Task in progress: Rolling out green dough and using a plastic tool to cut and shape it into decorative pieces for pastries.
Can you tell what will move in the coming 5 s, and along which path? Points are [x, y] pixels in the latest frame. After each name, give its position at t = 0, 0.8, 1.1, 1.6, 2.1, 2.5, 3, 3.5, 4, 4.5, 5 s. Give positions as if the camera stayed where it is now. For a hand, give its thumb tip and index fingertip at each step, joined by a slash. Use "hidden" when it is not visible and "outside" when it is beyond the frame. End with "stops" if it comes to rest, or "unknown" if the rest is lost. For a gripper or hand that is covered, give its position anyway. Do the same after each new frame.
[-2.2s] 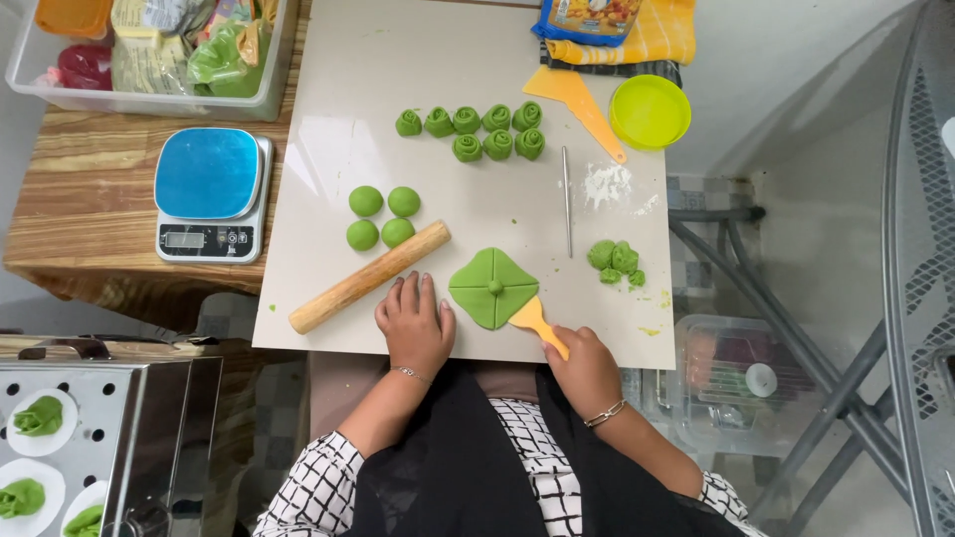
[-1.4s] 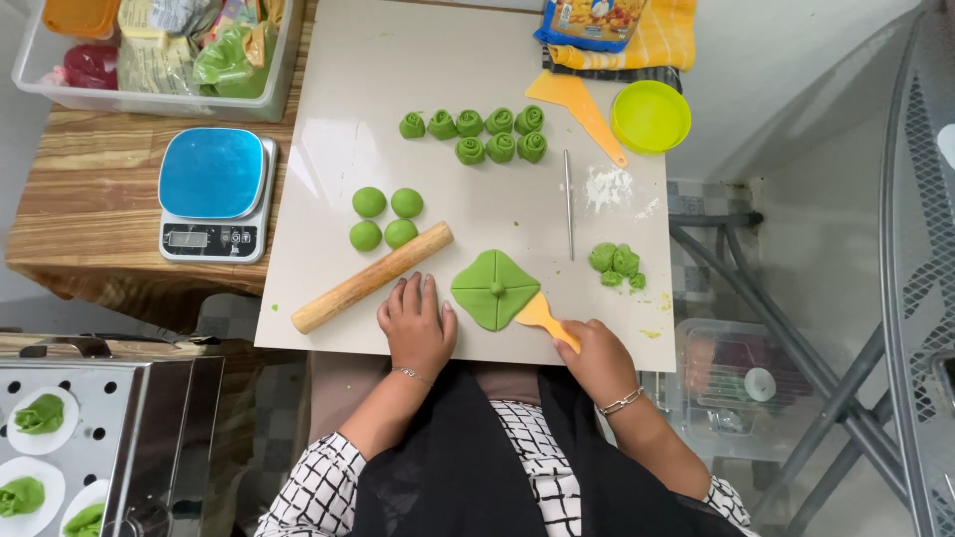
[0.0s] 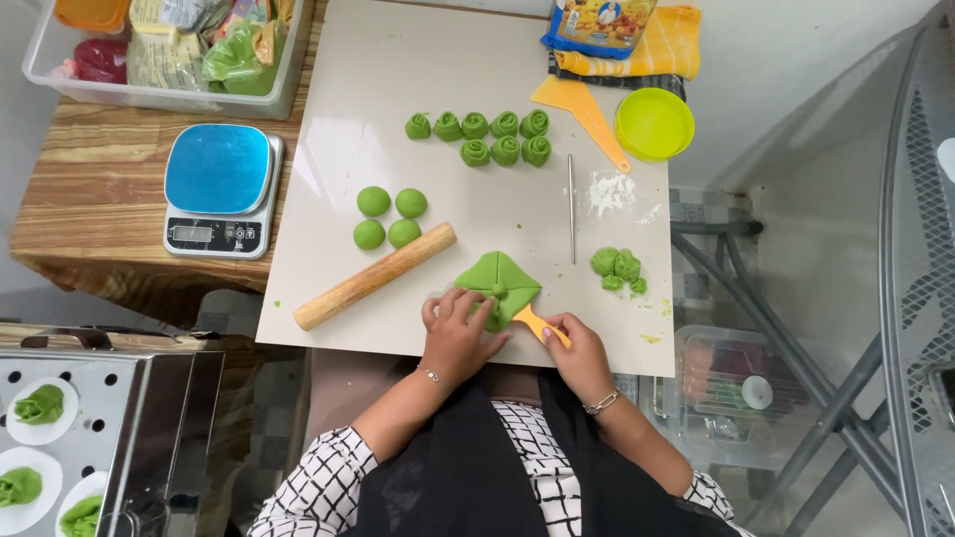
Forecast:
small yellow plastic scraper: [534, 322] [577, 313] [578, 303] [598, 308] stops
left hand: [504, 330]/[492, 301] [500, 308]/[505, 309] [497, 306]/[501, 306] [488, 304]/[488, 299] [479, 290]/[482, 286] [478, 281]/[483, 279] [487, 279]/[498, 268] [494, 298]/[498, 255] [495, 301]/[495, 261] stops
right hand: [546, 330]/[545, 324] [589, 324]/[592, 322] [551, 318]/[563, 292] [524, 289]/[523, 286] [515, 275]/[512, 268] [516, 275]/[513, 273] [517, 272]/[515, 272] [517, 270]/[515, 270] [516, 277]/[518, 274] [510, 290]/[513, 283] [505, 293]/[507, 278]

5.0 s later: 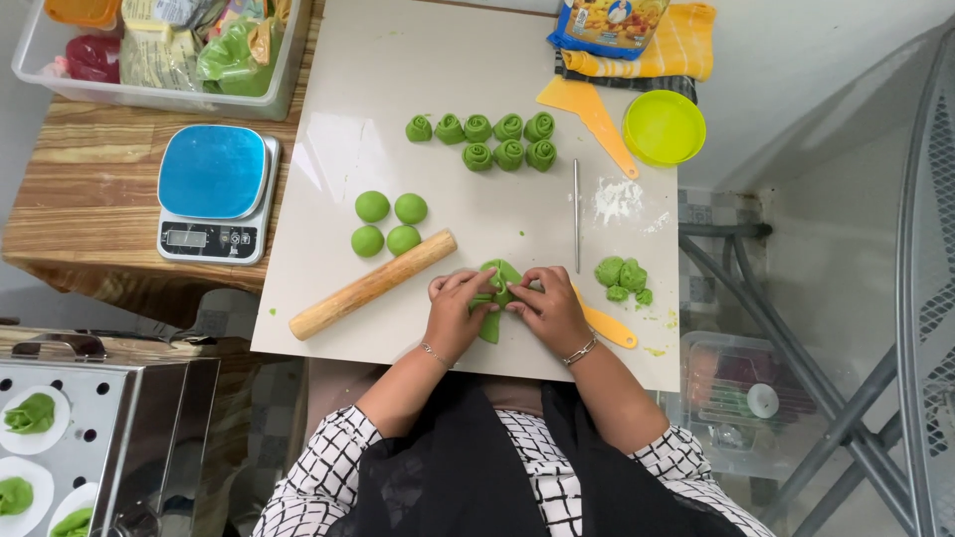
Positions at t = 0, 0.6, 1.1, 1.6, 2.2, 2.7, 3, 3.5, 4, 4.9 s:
small yellow plastic scraper: [598, 321] [598, 321] [598, 321] [598, 321] [598, 321] [598, 321] [598, 321] [598, 321] [598, 321] [582, 300]
left hand: [495, 305]/[494, 271] [492, 296]/[502, 269] [494, 297]/[496, 288] [495, 339]/[489, 298] [515, 362]/[497, 305] [511, 364]/[496, 301] [498, 356]/[480, 291] [490, 346]/[484, 279] [497, 311]/[496, 275] [502, 311]/[501, 275]
right hand: [507, 303]/[510, 288] [506, 306]/[506, 286] [508, 310]/[511, 282] [507, 305]/[507, 288] [504, 306]/[507, 287] [506, 309]/[507, 291] [504, 311]/[506, 292] [504, 307]/[504, 286] [502, 307]/[501, 287] [562, 317]/[556, 311]

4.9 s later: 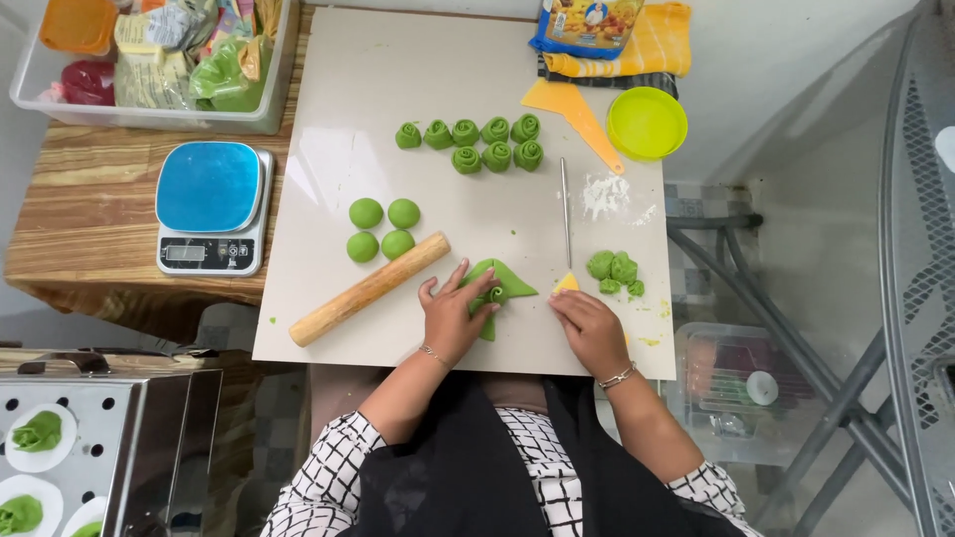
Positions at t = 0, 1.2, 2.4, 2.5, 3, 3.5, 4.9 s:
small yellow plastic scraper: [571, 291] [590, 321] [532, 275] [530, 274] [540, 284] [545, 265] [514, 360]
left hand: [497, 307]/[494, 273] [475, 291]/[476, 274] [488, 294]/[494, 277] [488, 292]/[494, 277] [488, 293]/[497, 276] [491, 295]/[495, 281] [461, 322]/[461, 310]
right hand: [555, 310]/[549, 304] [595, 330]/[598, 326] [534, 282]/[534, 276] [531, 284]/[529, 274] [540, 293]/[539, 281] [554, 277]/[553, 267] [520, 385]/[521, 355]

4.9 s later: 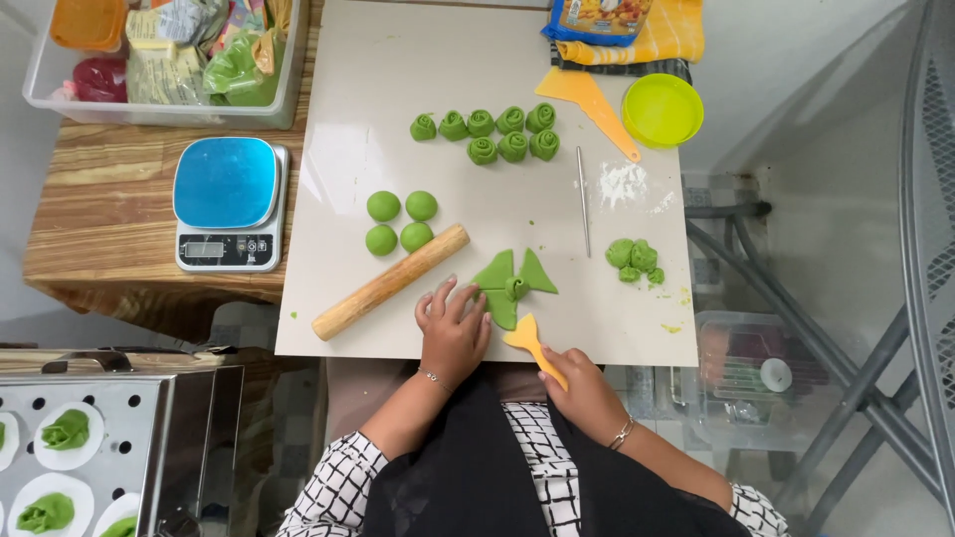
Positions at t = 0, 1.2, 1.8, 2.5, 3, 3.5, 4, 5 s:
small yellow plastic scraper: [537, 351] [522, 335] [525, 337] [496, 332] [496, 330] [506, 346] [524, 357] [601, 294]
left hand: [485, 313]/[484, 302] [495, 327]/[496, 313] [499, 332]/[504, 314] [469, 306]/[468, 292] [466, 303]/[465, 296] [486, 316]/[489, 300] [501, 335]/[499, 311] [511, 328]/[494, 288]
right hand: [544, 376]/[542, 346] [523, 340]/[528, 331] [536, 343]/[534, 334] [500, 339]/[514, 332] [502, 339]/[519, 333] [506, 351]/[525, 341] [544, 374]/[549, 358] [624, 301]/[631, 286]

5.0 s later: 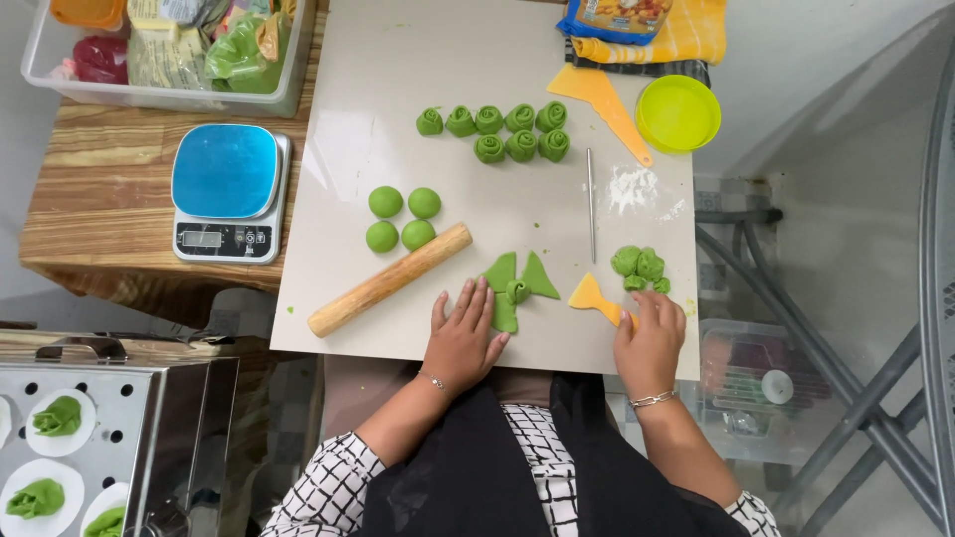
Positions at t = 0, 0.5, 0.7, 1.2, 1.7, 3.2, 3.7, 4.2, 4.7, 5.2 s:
small yellow plastic scraper: [601, 304] [661, 326] [654, 325] [654, 325] [633, 319] [503, 218] [488, 236] [488, 237] [492, 237] [513, 217]
left hand: [508, 335]/[492, 293] [509, 335]/[497, 294] [509, 335]/[497, 294] [489, 325]/[475, 294] [511, 357]/[511, 328] [504, 331]/[495, 293] [513, 329]/[502, 289] stops
right hand: [625, 313]/[632, 297] [602, 317]/[608, 304] [587, 306]/[585, 291] [612, 257]/[615, 253] [639, 333]/[650, 317] [507, 192]/[509, 178] [487, 217]/[486, 202] [488, 219]/[485, 208] [499, 217]/[498, 206] [524, 195]/[527, 186]

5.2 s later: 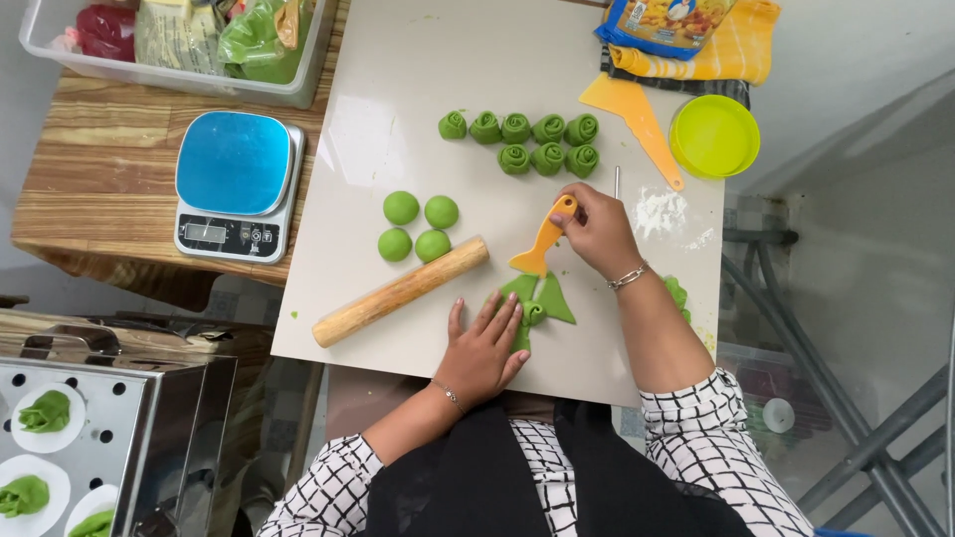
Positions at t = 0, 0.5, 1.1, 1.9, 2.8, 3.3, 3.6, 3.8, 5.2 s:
small yellow plastic scraper: [543, 242] [618, 263] [624, 321] [500, 313] [511, 309] [598, 280] [604, 303] [589, 280] [582, 250]
thin metal rod: [618, 186] [618, 186] [618, 186] [618, 186] [618, 186] [618, 186] [618, 186] [618, 186] [640, 259]
left hand: [529, 354]/[521, 310] [526, 348]/[509, 303] [509, 346]/[487, 310] [507, 362]/[507, 340] [505, 356]/[503, 333] [503, 357]/[504, 328] [507, 353]/[510, 325] [504, 355]/[505, 327] [527, 363]/[518, 316]
right hand: [553, 215]/[557, 206] [637, 268]/[656, 272] [640, 344]/[640, 342] [516, 307]/[515, 305] [542, 303]/[528, 304] [611, 285]/[607, 284] [621, 335]/[609, 327] [599, 324]/[587, 308] [633, 301]/[637, 286]

